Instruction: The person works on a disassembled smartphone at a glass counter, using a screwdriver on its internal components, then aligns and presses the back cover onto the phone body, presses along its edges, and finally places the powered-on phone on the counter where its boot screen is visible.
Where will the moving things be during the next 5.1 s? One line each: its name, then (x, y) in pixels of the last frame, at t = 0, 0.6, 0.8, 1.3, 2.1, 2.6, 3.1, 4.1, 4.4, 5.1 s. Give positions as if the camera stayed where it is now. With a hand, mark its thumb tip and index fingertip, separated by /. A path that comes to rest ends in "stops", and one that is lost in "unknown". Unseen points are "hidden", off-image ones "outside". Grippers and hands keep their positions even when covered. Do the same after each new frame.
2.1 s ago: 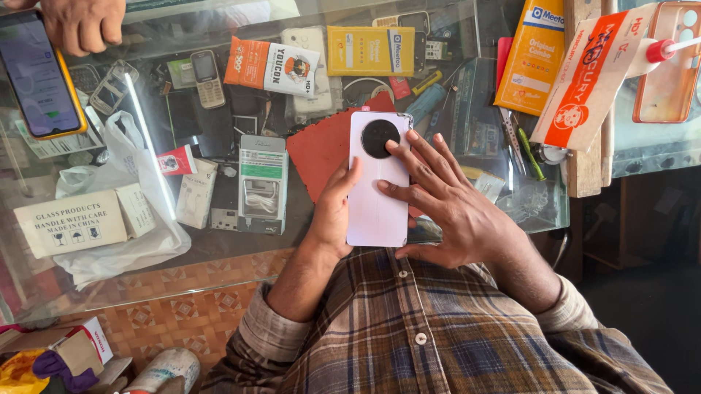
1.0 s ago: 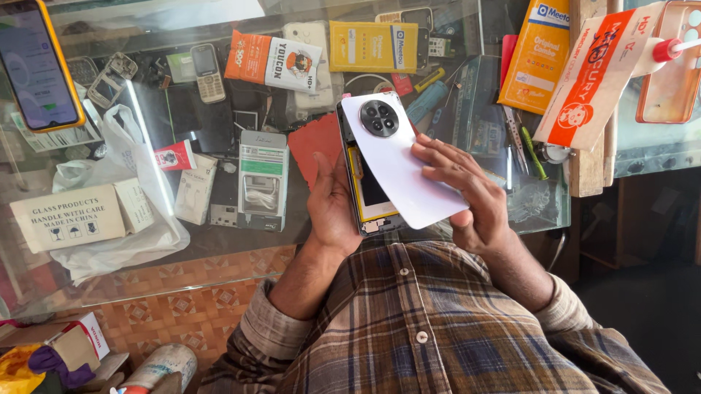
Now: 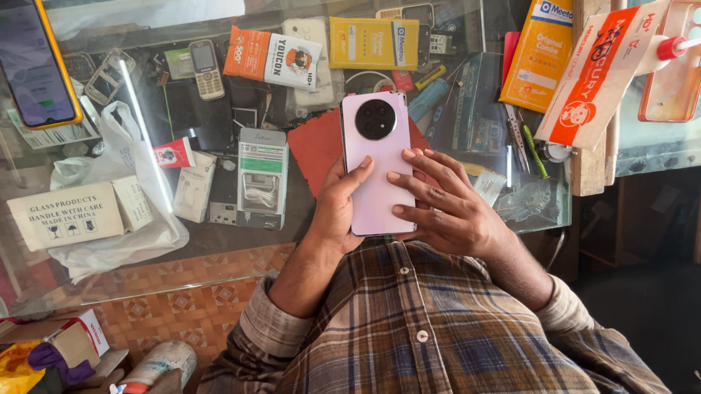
smartphone body with exposed internals: (377, 165) (390, 174) (418, 189) (426, 193) (374, 173) (371, 172) (366, 172) (373, 174) (376, 175) (379, 180)
lavender phone back cover: (379, 164) (390, 174) (418, 190) (423, 196) (374, 173) (371, 172) (366, 172) (373, 174) (376, 175) (383, 180)
left hand: (364, 160)/(377, 143) (393, 179)/(392, 138) (415, 200)/(420, 157) (415, 216)/(424, 178) (387, 192)/(409, 162) (383, 181)/(403, 161) (378, 183)/(399, 162) (351, 161)/(404, 160) (340, 154)/(408, 165) (345, 160)/(409, 170)
right hand: (404, 231)/(394, 204) (428, 235)/(433, 172) (450, 176)/(450, 125) (431, 179)/(441, 164) (469, 256)/(481, 251) (438, 130)/(464, 112) (425, 123)/(457, 131) (431, 192)/(455, 156) (453, 232)/(446, 206) (416, 163)/(419, 120)

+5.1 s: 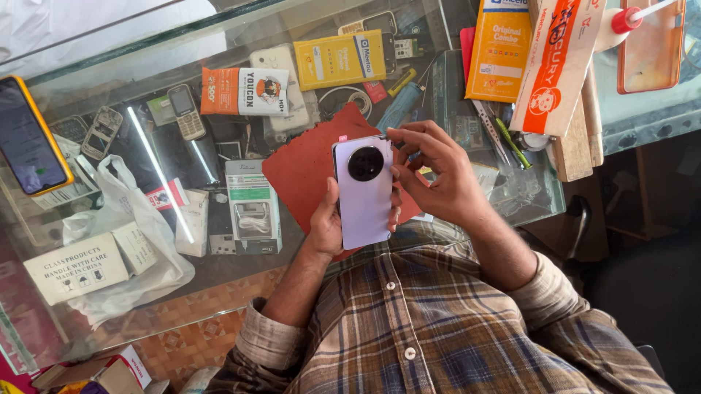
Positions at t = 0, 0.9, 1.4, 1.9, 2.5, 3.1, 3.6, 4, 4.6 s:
smartphone body with exposed internals: (363, 192) (362, 188) (365, 189) (367, 187) (371, 184) (375, 184) (374, 184) (385, 187) (375, 184)
lavender phone back cover: (365, 192) (445, 207) (449, 207) (444, 203) (423, 184) (387, 184) (400, 197) (386, 188) (377, 186)
left hand: (324, 177)/(392, 177) (318, 170)/(395, 173) (322, 171)/(399, 174) (325, 167)/(401, 172) (334, 172)/(379, 168) (333, 164)/(402, 167) (339, 161)/(394, 164) (356, 178)/(413, 175) (382, 199)/(408, 173)
right hand: (395, 169)/(389, 128) (488, 162)/(487, 146) (491, 163)/(490, 146) (486, 159)/(484, 143) (457, 145)/(465, 126) (412, 146)/(415, 125) (420, 141)/(422, 123) (407, 146)/(409, 127) (399, 146)/(404, 124)

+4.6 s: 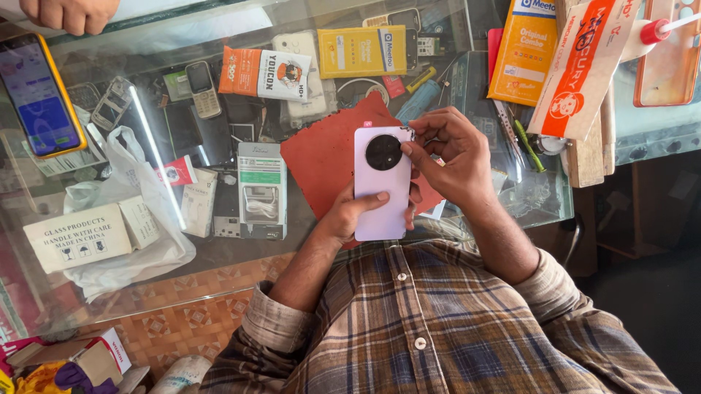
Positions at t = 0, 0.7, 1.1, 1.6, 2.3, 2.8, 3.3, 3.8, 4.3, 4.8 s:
smartphone body with exposed internals: (381, 182) (371, 175) (368, 165) (377, 180) (376, 182) (392, 199) (406, 216) (407, 223) (410, 230) (410, 230)
lavender phone back cover: (382, 183) (371, 175) (368, 165) (377, 180) (376, 182) (392, 199) (406, 218) (407, 225) (410, 231) (410, 233)
left hand: (387, 196)/(412, 172) (373, 190)/(406, 157) (364, 185)/(400, 151) (375, 195)/(408, 166) (363, 187)/(408, 169) (346, 178)/(431, 181) (359, 198)/(437, 198) (406, 228)/(440, 212) (397, 230)/(443, 219) (402, 244)/(443, 221)
right hand: (405, 146)/(411, 126) (449, 81)/(451, 73) (493, 160)/(486, 156) (490, 202)/(483, 193) (473, 217)/(475, 200) (470, 235)/(467, 210) (439, 191)/(449, 154) (444, 191)/(456, 162) (451, 194)/(460, 162) (448, 200)/(462, 165)

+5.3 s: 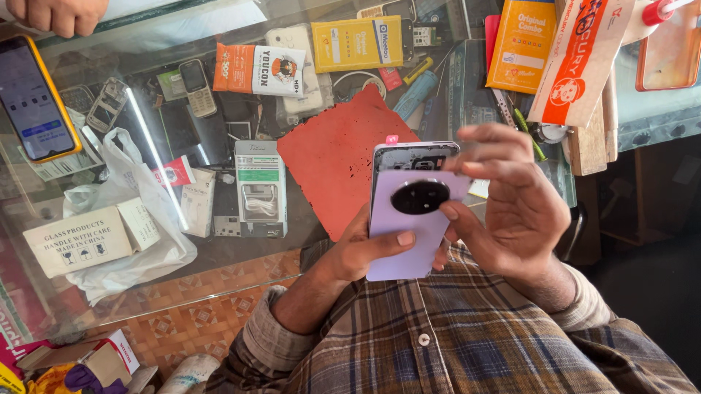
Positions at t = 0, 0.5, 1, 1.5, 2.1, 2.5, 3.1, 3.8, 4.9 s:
smartphone body with exposed internals: (410, 204) (411, 217) (411, 214) (399, 200) (398, 219) (398, 219) (396, 220) (411, 216) (408, 219)
lavender phone back cover: (412, 224) (433, 280) (435, 278) (439, 261) (443, 259) (443, 259) (442, 261) (411, 218) (408, 220)
left hand: (413, 236)/(443, 198) (410, 274)/(442, 209) (411, 270)/(445, 205) (423, 260)/(430, 183) (387, 245)/(400, 169) (389, 245)/(402, 170) (388, 245)/(401, 170) (414, 232)/(444, 212) (397, 252)/(447, 212)
right hand: (444, 210)/(470, 170) (491, 294)/(509, 288) (494, 298)/(509, 291) (487, 270)/(522, 261) (463, 258)/(513, 239) (469, 262)/(514, 242) (466, 268)/(512, 245) (436, 173)/(451, 152) (422, 167)/(420, 166)

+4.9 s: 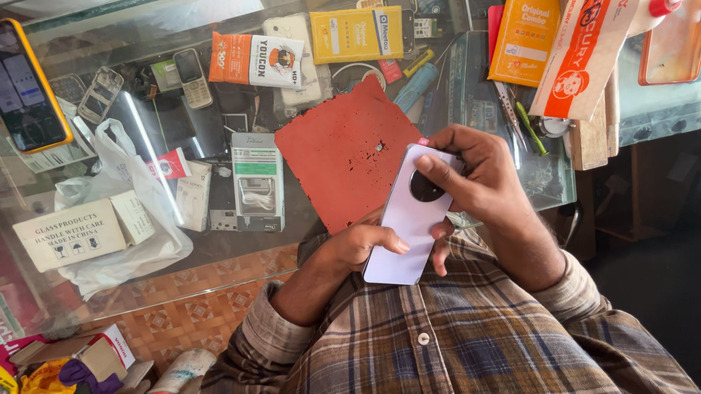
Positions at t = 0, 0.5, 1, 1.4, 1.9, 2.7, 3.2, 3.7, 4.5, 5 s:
smartphone body with exposed internals: (410, 213) (408, 218) (409, 217) (404, 213) (404, 217) (404, 209) (367, 169) (370, 162) (367, 157) (373, 164)
lavender phone back cover: (410, 214) (408, 219) (409, 218) (404, 214) (404, 218) (404, 211) (367, 169) (370, 162) (367, 157) (373, 164)
left hand: (398, 248)/(450, 207) (385, 249)/(463, 219) (393, 243)/(460, 218) (376, 216)/(456, 212) (378, 229)/(450, 220) (410, 237)/(440, 208) (365, 194)/(403, 162) (371, 184)/(402, 152) (369, 179)/(399, 145) (372, 186)/(407, 156)
right hand: (424, 160)/(423, 159) (454, 168)/(436, 158) (456, 161)/(435, 151) (458, 163)/(458, 157) (455, 171)/(469, 170) (443, 158)/(429, 160) (498, 261)/(503, 265) (457, 108)/(479, 89) (479, 81)/(494, 66) (472, 177)/(474, 169)

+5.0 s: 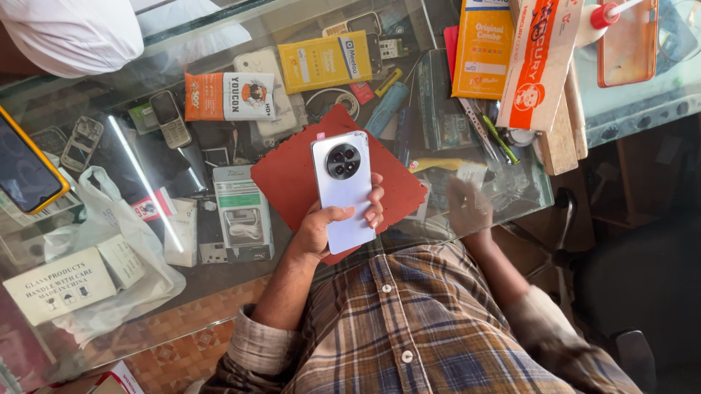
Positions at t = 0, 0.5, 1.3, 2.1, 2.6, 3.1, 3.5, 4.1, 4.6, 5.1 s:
smartphone body with exposed internals: (345, 192) (381, 228) (274, 227) (391, 240) (330, 217) (369, 203) (380, 219) (381, 251) (352, 213) (343, 208)
lavender phone back cover: (345, 192) (381, 230) (274, 227) (394, 241) (330, 218) (369, 203) (380, 221) (381, 254) (352, 213) (343, 208)
thin yellow-green rubber band: hidden (436, 212) (457, 190) (388, 231) (376, 211) (465, 190) (464, 186) (401, 197) (354, 205) (345, 200)
left hand: (346, 213)/(378, 180) (372, 253)/(413, 215) (274, 249)/(312, 217) (384, 257)/(398, 228) (337, 235)/(368, 203) (366, 218)/(415, 188) (346, 227)/(421, 203) (382, 240)/(399, 259) (312, 195)/(387, 206) (303, 188)/(378, 199)
right hand: (449, 189)/(449, 181) (445, 216)/(443, 209) (616, 177)/(596, 191) (399, 285)/(386, 216) (426, 194)/(454, 206) (648, 195)/(622, 212) (441, 256)/(452, 131) (401, 252)/(388, 227) (411, 206)/(412, 190) (383, 211)/(385, 202)

